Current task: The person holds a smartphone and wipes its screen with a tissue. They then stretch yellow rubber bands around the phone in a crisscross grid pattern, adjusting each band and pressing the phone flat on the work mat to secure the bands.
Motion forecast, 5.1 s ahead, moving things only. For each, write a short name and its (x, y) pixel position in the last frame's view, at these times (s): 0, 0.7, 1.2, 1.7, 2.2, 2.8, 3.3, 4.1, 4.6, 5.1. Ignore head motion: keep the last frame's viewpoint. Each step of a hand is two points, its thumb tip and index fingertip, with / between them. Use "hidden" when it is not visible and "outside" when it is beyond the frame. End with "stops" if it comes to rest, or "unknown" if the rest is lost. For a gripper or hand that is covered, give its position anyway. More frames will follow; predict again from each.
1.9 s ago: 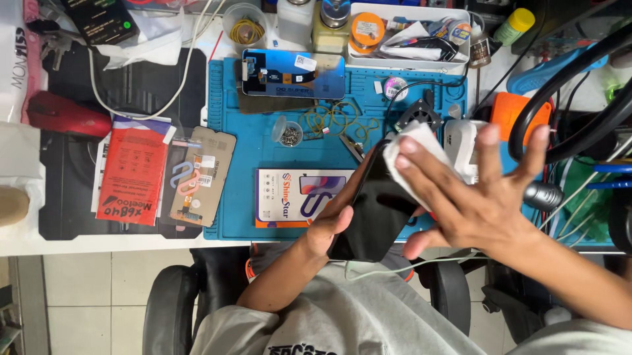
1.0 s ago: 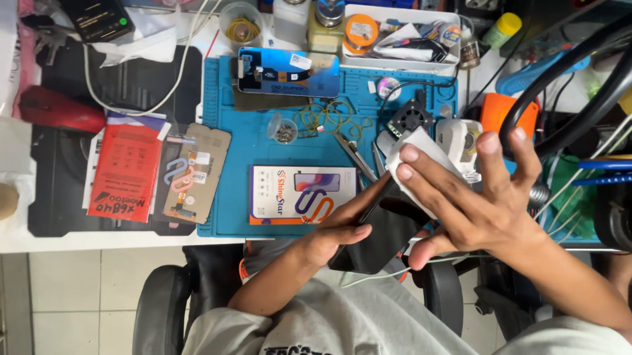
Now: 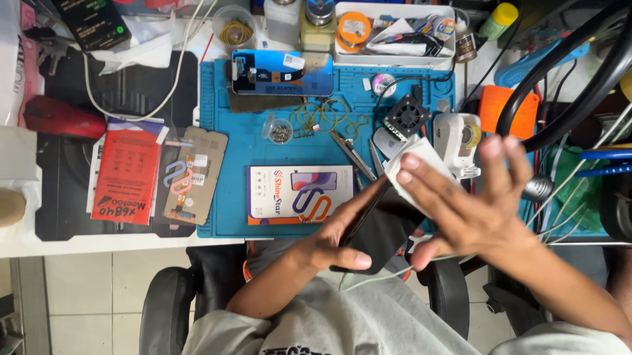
black smartphone: (380, 223) (386, 214) (385, 193) (383, 196) (379, 196) (377, 182) (363, 175) (366, 209) (354, 203) (354, 201)
white tissue: (417, 170) (426, 155) (413, 190) (424, 176) (436, 140) (425, 137) (391, 186) (408, 155) (389, 199) (411, 159)
pale green charging cable: (377, 278) (387, 273) (385, 274) (383, 267) (394, 255) (392, 268) (377, 260) hidden hidden (380, 243)
left hand: (362, 258)/(398, 174) (361, 249)/(380, 166) (362, 226)/(383, 144) (357, 231)/(381, 152) (358, 233)/(367, 152) (348, 214)/(372, 137) (339, 215)/(359, 139) (347, 246)/(375, 185) (343, 245)/(356, 175) (340, 241)/(352, 173)
right hand: (394, 272)/(393, 169) (425, 239)/(421, 152) (413, 270)/(406, 193) (414, 257)/(412, 177) (428, 219)/(434, 146) (418, 235)/(411, 156) (391, 268)/(386, 189) (397, 244)/(411, 158) (370, 279)/(383, 208) (417, 179)/(417, 143)

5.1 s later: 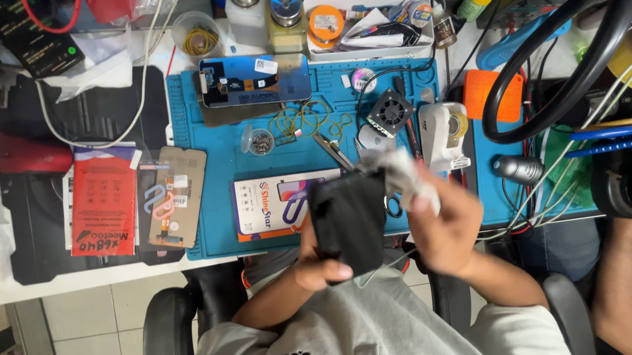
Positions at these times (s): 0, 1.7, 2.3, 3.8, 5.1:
black smartphone: (349, 225) (273, 228) (304, 205) (346, 188) (356, 199)
white tissue: (407, 177) hidden (279, 176) (365, 219) (378, 260)
pale green charging cable: (383, 268) (321, 322) (341, 290) (370, 291) (380, 310)
left hand: (339, 270)/(344, 194) (249, 266)/(254, 171) (239, 201)/(283, 167) (313, 183)/(358, 165) (329, 187)/(382, 170)

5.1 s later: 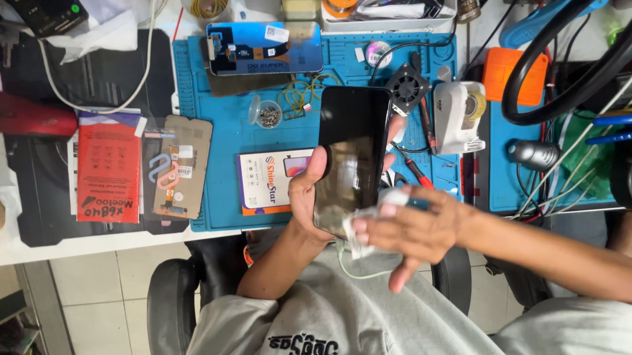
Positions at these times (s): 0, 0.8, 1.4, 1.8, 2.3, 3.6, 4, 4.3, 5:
black smartphone: (351, 161) (351, 166) (321, 153) (303, 150) (322, 152) (358, 155) (365, 157) (359, 163) (372, 160)
white tissue: (370, 227) (375, 177) (351, 188) (363, 211) (363, 210) (371, 216) (374, 218) (372, 222) (408, 223)
pale green charging cable: (367, 276) (372, 278) (362, 277) (361, 261) (365, 270) (391, 280) (391, 282) (391, 285) (399, 287)
left hand: (322, 146)/(382, 131) (319, 147)/(368, 135) (288, 150)/(340, 128) (263, 140)/(304, 103) (282, 132)/(339, 112) (318, 126)/(377, 115) (327, 127)/(390, 124) (320, 131)/(380, 123) (334, 131)/(393, 121)
right hand: (393, 290)/(366, 217) (389, 249)/(372, 170) (377, 191)/(355, 177) (374, 217)/(349, 205) (382, 247)/(350, 210) (400, 264)/(366, 219) (404, 272)/(368, 221) (398, 278)/(363, 225) (429, 274)/(402, 221)

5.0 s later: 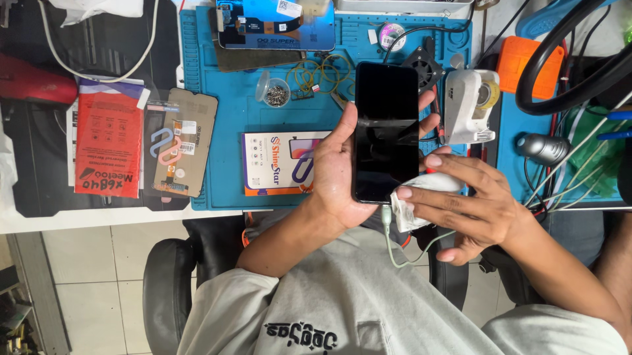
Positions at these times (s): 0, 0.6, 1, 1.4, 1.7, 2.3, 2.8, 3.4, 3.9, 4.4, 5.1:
black smartphone: (386, 133) (367, 128) (379, 130) (380, 132) (384, 136) (375, 141) (375, 137) (354, 115) (302, 130) (310, 157) (346, 163)
white tissue: (420, 200) (409, 191) (408, 190) (419, 196) (427, 201) (397, 199) (402, 155) (473, 190) (423, 85) (434, 87) (434, 87)
pale green charging cable: (407, 264) (396, 256) (403, 262) (407, 264) (412, 273) (410, 278) (407, 273) (393, 246) (371, 229) (359, 294) (397, 318)
left hand: (348, 100)/(412, 91) (329, 101)/(395, 83) (338, 102)/(407, 90) (337, 103)/(408, 90) (338, 104)/(406, 95) (330, 111)/(394, 97) (334, 109)/(396, 104) (311, 90)/(373, 54) (252, 136)/(312, 85) (284, 149)/(341, 151) (318, 155)/(370, 154)
right hand: (439, 251)/(412, 199) (429, 265)/(395, 194) (408, 255)/(397, 192) (433, 266)/(415, 199) (433, 276)/(422, 201) (437, 295)/(392, 199) (419, 244)/(393, 158) (459, 187)/(459, 170) (412, 129)/(424, 74) (366, 238)/(363, 193) (405, 246)/(407, 189)

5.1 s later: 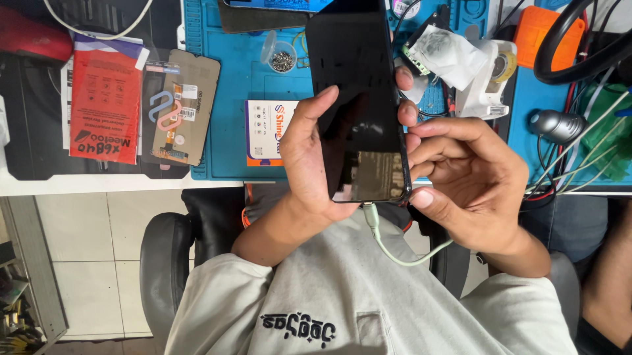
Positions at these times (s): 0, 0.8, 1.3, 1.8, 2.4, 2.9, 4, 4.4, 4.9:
black smartphone: (357, 99) (378, 101) (397, 83) (378, 51) (341, 8) (247, 68) (334, 88) (347, 98) (348, 96)
pale green charging cable: (407, 264) (424, 264) (430, 252) (423, 207) (377, 127) (335, 157) (352, 182) (363, 194) (360, 189)
yellow rubber band: hidden hidden hidden hidden hidden hidden hidden (418, 22) (390, 42)
left hand: (327, 87)/(385, 89) (347, 94)/(397, 66) (366, 73)/(426, 53) (342, 53)/(411, 44) (294, 38)/(352, 0) (223, 82)/(265, 49) (329, 100)/(293, 37) (343, 107)/(308, 35) (346, 107)/(310, 29)
right hand: (418, 191)/(422, 132) (429, 176)/(435, 125) (440, 170)/(451, 121) (446, 144)/(443, 91) (393, 113)/(396, 76) (427, 11)/(425, 6) (433, 6)/outside (391, 53)/outside (365, 87)/outside

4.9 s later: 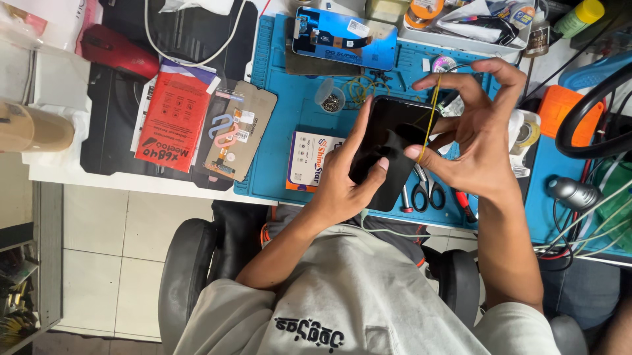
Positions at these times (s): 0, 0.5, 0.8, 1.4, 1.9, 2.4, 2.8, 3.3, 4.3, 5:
black smartphone: (389, 153) (370, 119) (374, 110) (358, 108) (340, 107) (341, 102) (345, 103) (349, 106) (335, 109) (337, 116)
pale green charging cable: (389, 232) (385, 210) (386, 204) (381, 195) (378, 191) (381, 190) (386, 192) (396, 202) (392, 200) (379, 201)
yellow rubber band: (431, 118) (395, 117) (395, 106) (380, 107) (357, 98) (358, 94) (360, 97) (365, 103) (343, 108) (344, 115)
yellow rubber band: hidden hidden hidden (403, 91) (403, 91) (403, 91) (403, 91) (403, 91) (403, 91) (393, 68)
left hand: (385, 161)/(367, 98) (369, 125)/(334, 63) (370, 113)/(334, 55) (336, 94)/(328, 58) (282, 51)/(344, 36) (285, 47)/(342, 27) (291, 46)/(343, 34) (299, 47)/(349, 39) (286, 57)/(323, 52) (291, 63)/(337, 58)
right hand: (404, 148)/(472, 67) (378, 174)/(420, 110) (372, 171)/(410, 117) (378, 160)/(395, 136) (381, 174)/(392, 134) (381, 173)/(397, 129) (378, 175)/(398, 129) (383, 178)/(401, 130) (395, 133)/(399, 104) (417, 68)/(418, 53)

